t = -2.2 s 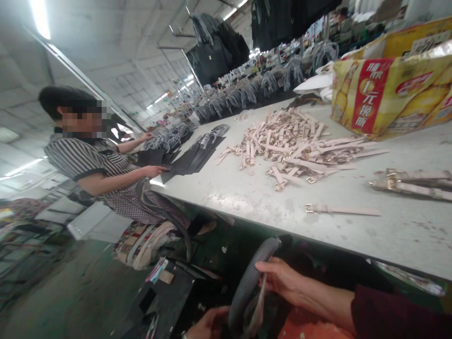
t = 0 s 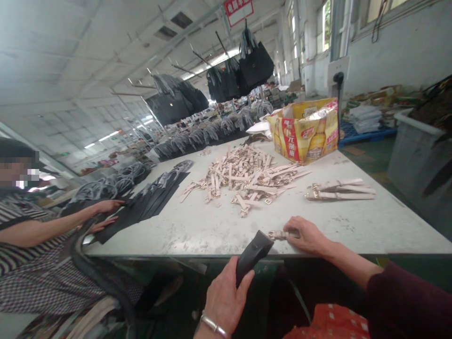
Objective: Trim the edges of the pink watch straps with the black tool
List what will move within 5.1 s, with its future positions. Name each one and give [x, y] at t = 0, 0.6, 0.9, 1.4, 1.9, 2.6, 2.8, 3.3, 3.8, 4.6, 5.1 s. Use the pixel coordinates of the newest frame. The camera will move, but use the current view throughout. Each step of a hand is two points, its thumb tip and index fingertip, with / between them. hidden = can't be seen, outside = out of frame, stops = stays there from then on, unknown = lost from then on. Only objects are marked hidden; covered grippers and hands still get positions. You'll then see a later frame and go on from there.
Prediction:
black trimming tool: [251, 255] [258, 245] [260, 244] [259, 245] [258, 246] [259, 246] [264, 233] [260, 244] [251, 237] [268, 240] [260, 253]
left hand: [248, 270]/[242, 262] [254, 260]/[247, 254] [256, 258]/[248, 255] [254, 256]/[248, 258] [252, 258]/[245, 256] [253, 258]/[246, 256] [259, 244]/[252, 245] [254, 258]/[247, 257] [245, 250]/[238, 251] [260, 251]/[253, 250] [252, 267]/[247, 265]
right hand: [292, 236]/[287, 235] [292, 237]/[287, 236] [292, 239]/[287, 237] [293, 240]/[287, 238] [294, 241]/[288, 238] [295, 242]/[288, 239] [295, 242]/[289, 237] [290, 239]/[287, 237] [293, 237]/[291, 242] [296, 246]/[293, 241] [291, 242]/[294, 251]

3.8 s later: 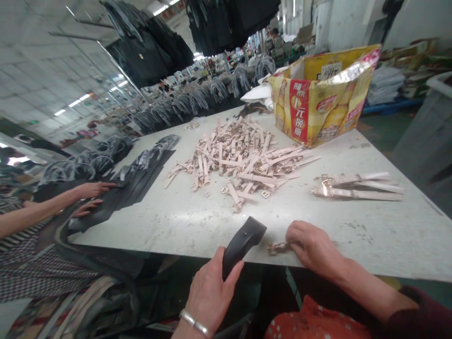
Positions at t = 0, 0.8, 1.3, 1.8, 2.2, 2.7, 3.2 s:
black trimming tool: [243, 242] [263, 247] [253, 261] [255, 261] [253, 263] [251, 262] [255, 259]
left hand: [235, 262]/[227, 259] [253, 264]/[246, 258] [243, 283]/[238, 274] [246, 285]/[239, 271] [243, 286]/[237, 273] [242, 284]/[236, 272] [244, 279]/[237, 265]
right hand: [293, 243]/[290, 248] [295, 253]/[292, 248] [291, 248]/[293, 258] unknown

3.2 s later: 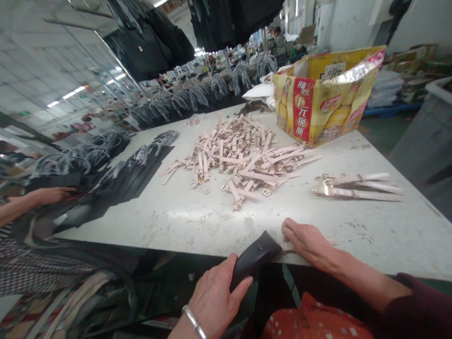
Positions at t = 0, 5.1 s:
black trimming tool: [256, 256] [260, 243]
left hand: [245, 276]/[237, 262] [248, 265]/[243, 252]
right hand: [286, 232]/[285, 237] [303, 231]/[295, 228]

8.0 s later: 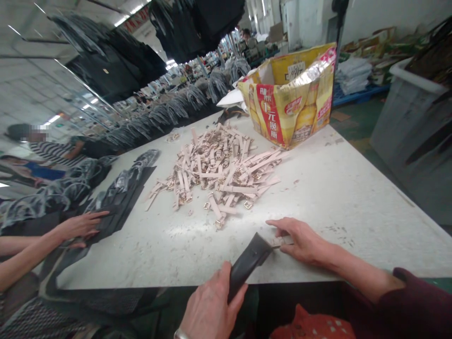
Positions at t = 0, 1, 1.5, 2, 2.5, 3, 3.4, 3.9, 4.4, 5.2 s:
black trimming tool: [249, 260] [258, 250] [255, 257] [246, 254] [244, 242] [242, 273] [247, 269] [246, 268] [246, 270] [250, 260]
pink buckled watch strap: [289, 241] [290, 242] [291, 242] [289, 243] [285, 240] [286, 258] [284, 253] [284, 253] [286, 250] [281, 252]
left hand: [238, 283]/[233, 282] [248, 272]/[241, 269] [242, 283]/[237, 279] [238, 277]/[231, 273] [239, 263]/[231, 261] [233, 301]/[226, 293] [238, 293]/[232, 287] [238, 293]/[231, 288] [238, 295]/[232, 286] [242, 285]/[235, 281]
right hand: [286, 247]/[266, 223] [285, 247]/[267, 224] [287, 245]/[268, 225] [285, 243]/[268, 224] [284, 240]/[270, 230] [283, 256]/[278, 259] [275, 250]/[276, 254] [277, 252]/[277, 254] [270, 238]/[272, 239] [282, 252]/[272, 243]

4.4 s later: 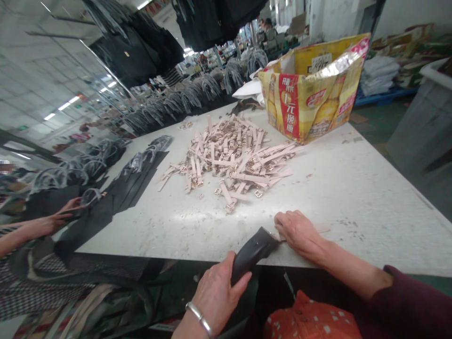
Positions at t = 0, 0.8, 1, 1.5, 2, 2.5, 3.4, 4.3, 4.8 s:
black trimming tool: [254, 251] [257, 243] [252, 237] [256, 236] [256, 238] [240, 252] [243, 256] [255, 245] [255, 246]
pink buckled watch strap: [297, 234] [293, 235] [291, 235] [292, 236] [290, 235] [325, 178] [339, 168] stops
pink buckled watch strap: hidden hidden hidden hidden hidden hidden [271, 208] [293, 229] [294, 226]
left hand: [245, 272]/[238, 265] [250, 263]/[242, 260] [247, 257]/[239, 253] [251, 254]/[243, 248] [250, 258]/[242, 252] [232, 274]/[227, 267] [236, 281]/[234, 278] [248, 264]/[242, 256] [246, 265]/[240, 256]
right hand: [278, 226]/[279, 227] [289, 240]/[279, 230] [290, 240]/[277, 228] [291, 240]/[279, 229] [290, 240]/[282, 234] [327, 179]/[324, 176] [279, 206]/[281, 211] [282, 232]/[284, 234] [275, 224]/[280, 229]

